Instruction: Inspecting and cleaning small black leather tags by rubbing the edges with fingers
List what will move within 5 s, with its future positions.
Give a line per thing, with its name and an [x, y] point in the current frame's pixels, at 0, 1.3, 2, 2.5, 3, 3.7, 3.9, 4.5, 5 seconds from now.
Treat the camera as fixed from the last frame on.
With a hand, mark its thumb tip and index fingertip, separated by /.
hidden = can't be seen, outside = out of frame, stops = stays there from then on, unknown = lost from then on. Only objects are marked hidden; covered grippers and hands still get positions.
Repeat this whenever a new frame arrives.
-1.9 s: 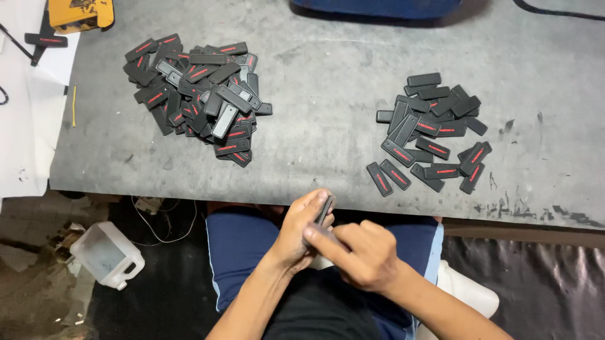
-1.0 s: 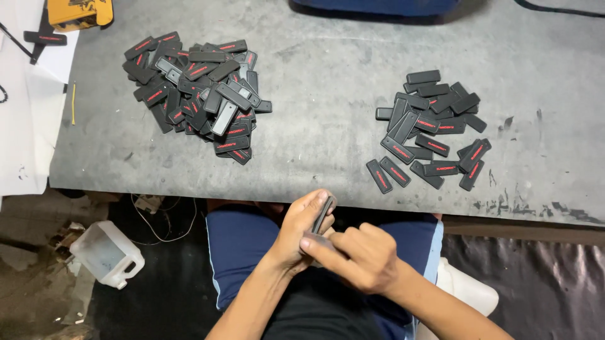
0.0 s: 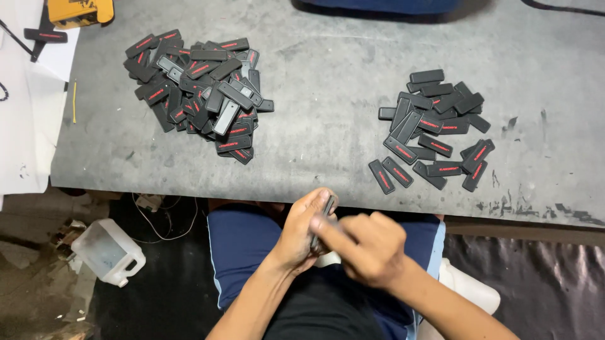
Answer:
black leather tag: [322, 217] [321, 217] [320, 212] [317, 224] [308, 222] [306, 220] [315, 225] [307, 221] [308, 220]
folded piece of sandpaper: [333, 228] [345, 197] [347, 211] [337, 219] stops
left hand: [327, 192]/[331, 210] [317, 192]/[322, 210] [324, 212]/[324, 205] [330, 220]/[333, 218] [323, 216]/[325, 217] [322, 214]/[325, 217] [331, 221]/[333, 219] [325, 217]/[326, 217] [324, 214]/[326, 220]
right hand: [337, 242]/[314, 222] [316, 239]/[343, 175] [354, 225]/[349, 200] [343, 232]/[338, 205] [341, 236]/[333, 211] stops

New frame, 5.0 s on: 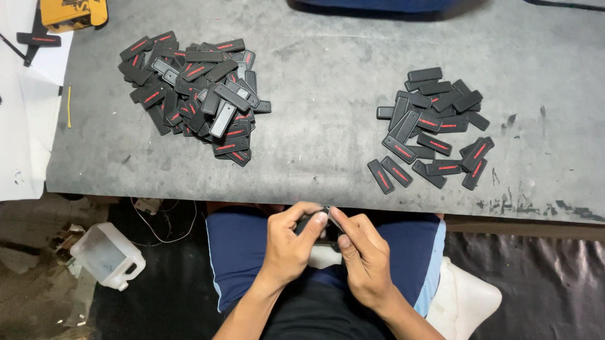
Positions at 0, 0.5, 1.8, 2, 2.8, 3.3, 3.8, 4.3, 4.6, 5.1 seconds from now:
black leather tag: [306, 222] [289, 207] [303, 217] [308, 222] [310, 239] [314, 226] [314, 230] [312, 236] [310, 235] [308, 229]
folded piece of sandpaper: [334, 219] [351, 223] [332, 248] [318, 250] [332, 223] [315, 252] [332, 232] [336, 214] [333, 215] [322, 227]
left hand: [323, 216]/[325, 221] [287, 202]/[294, 209] [293, 190]/[299, 212] [305, 193]/[305, 216] [316, 204]/[317, 225] [318, 199]/[316, 224] [320, 199]/[322, 220] [316, 200]/[321, 221] [315, 198]/[320, 220] [311, 195]/[316, 215]
right hand: [343, 239]/[335, 212] [354, 238]/[350, 210] [321, 262]/[332, 224] [324, 266]/[313, 241] [336, 232]/[319, 218] [327, 268]/[304, 253] [336, 242]/[315, 225] [341, 221]/[326, 202] [341, 222]/[323, 205] [329, 236]/[309, 224]

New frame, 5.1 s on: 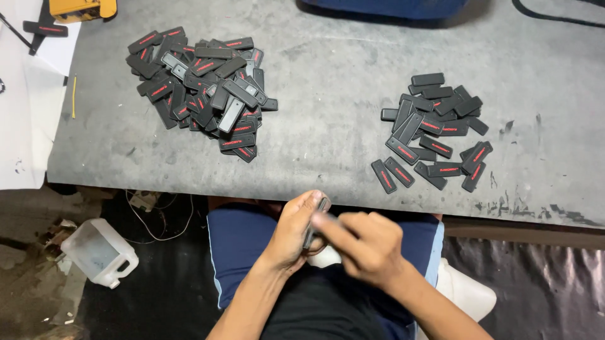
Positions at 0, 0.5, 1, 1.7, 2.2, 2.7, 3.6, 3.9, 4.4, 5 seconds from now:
black leather tag: [315, 225] [313, 219] [313, 222] [315, 232] [320, 232] [316, 225] [322, 231] stops
folded piece of sandpaper: [331, 222] [319, 239] [312, 245] [328, 219] [360, 171] [353, 211] [340, 211] [343, 214] [347, 214] [341, 215]
left hand: [319, 192]/[323, 212] [316, 190]/[317, 213] [317, 191]/[319, 215] [322, 195]/[330, 213] [326, 197]/[326, 222] [306, 194]/[318, 213] [316, 206]/[319, 215] [317, 204]/[319, 222] [315, 202]/[316, 222] [317, 209]/[319, 219]
right hand: [337, 232]/[318, 219] [332, 251]/[307, 238] [330, 263]/[303, 245] [336, 239]/[318, 221] [365, 183]/[353, 164] [343, 228]/[348, 199] [329, 235]/[331, 205] [332, 237]/[332, 206] [333, 234]/[334, 207] [329, 241]/[333, 203]

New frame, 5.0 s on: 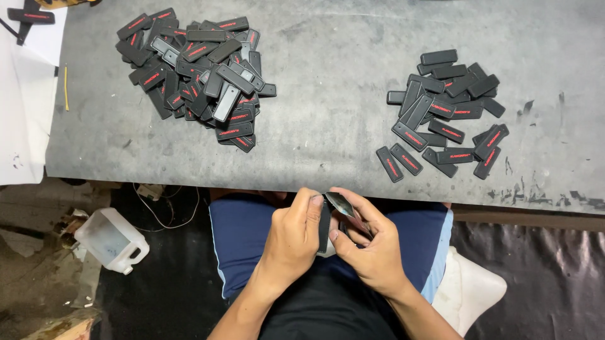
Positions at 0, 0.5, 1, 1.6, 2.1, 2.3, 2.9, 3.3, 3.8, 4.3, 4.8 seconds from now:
black leather tag: [324, 226] [325, 230] [325, 233] [321, 233] [315, 225] [318, 221] [316, 218] [316, 216] [320, 217] [330, 221] [320, 219]
folded piece of sandpaper: [342, 207] [346, 206] [346, 210] [347, 208] [338, 212] [324, 246] [316, 249] [321, 245] [328, 234] [373, 175] [343, 210]
left hand: [316, 201]/[320, 211] [322, 199]/[325, 218] [325, 201]/[319, 223] [324, 198]/[331, 226] [317, 190]/[317, 216] [319, 192]/[319, 215] [319, 189]/[321, 210] [319, 186]/[318, 208] [321, 191]/[333, 208] [318, 191]/[328, 201] [339, 211]/[347, 208]
right hand: [330, 233]/[334, 194] [332, 235]/[328, 193] [333, 236]/[324, 194] [336, 231]/[327, 191] [349, 234]/[347, 200] [328, 257]/[310, 243] [329, 250]/[307, 240] [326, 247]/[307, 245] [340, 249]/[312, 233] [384, 191]/[369, 170] [355, 225]/[347, 199]

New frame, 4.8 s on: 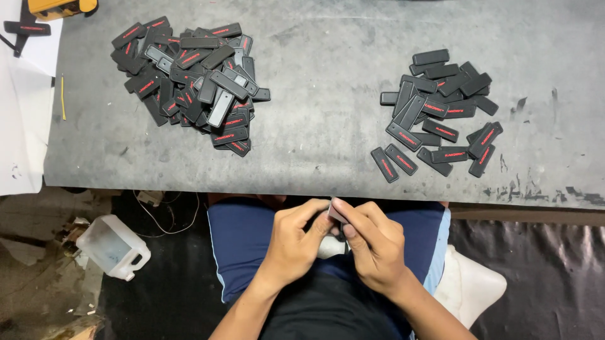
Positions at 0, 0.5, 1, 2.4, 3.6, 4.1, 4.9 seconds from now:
black leather tag: [314, 222] [318, 223] [315, 224] [319, 223] [308, 238] [312, 232] [305, 229]
folded piece of sandpaper: [337, 212] [339, 211] [337, 212] [334, 210] [325, 222] [344, 212] [370, 201]
left hand: [333, 214]/[341, 211] [330, 214]/[340, 211] [329, 214]/[338, 216] [334, 217]/[336, 230] [315, 218]/[319, 233] [330, 231]/[330, 228] [322, 227]/[319, 225]
right hand: [349, 227]/[340, 202] [350, 226]/[340, 199] [351, 226]/[338, 203] [348, 224]/[335, 199] [342, 230]/[325, 216] [359, 226]/[344, 205] [377, 216]/[370, 191]

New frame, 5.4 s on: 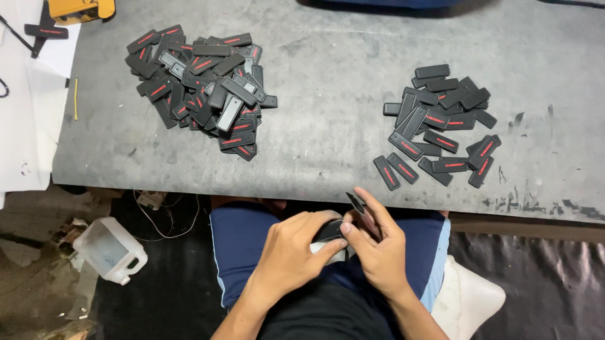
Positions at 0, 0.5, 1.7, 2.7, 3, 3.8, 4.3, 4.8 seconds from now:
black leather tag: [328, 230] [315, 224] [263, 142] [187, 106] stops
folded piece of sandpaper: [361, 210] [359, 209] [331, 123] [396, 173] [381, 194] [335, 203] [337, 225] [329, 241]
black leather tag: [387, 173] [387, 173] [387, 173] [376, 169] [354, 186] [325, 223] [328, 216] [327, 216]
left hand: [342, 242]/[337, 217] [324, 223]/[330, 217] [255, 194]/[267, 191] [326, 185]/[333, 195] [333, 173]/[349, 177] [325, 185]/[331, 207] [330, 190]/[339, 211] [330, 189]/[337, 210]
right hand: [344, 227]/[356, 190] [342, 224]/[351, 191] [309, 135]/[323, 112] [378, 184]/[401, 158] [361, 204]/[367, 190] [345, 215]/[337, 196] [345, 238]/[330, 221] [343, 249]/[323, 237]

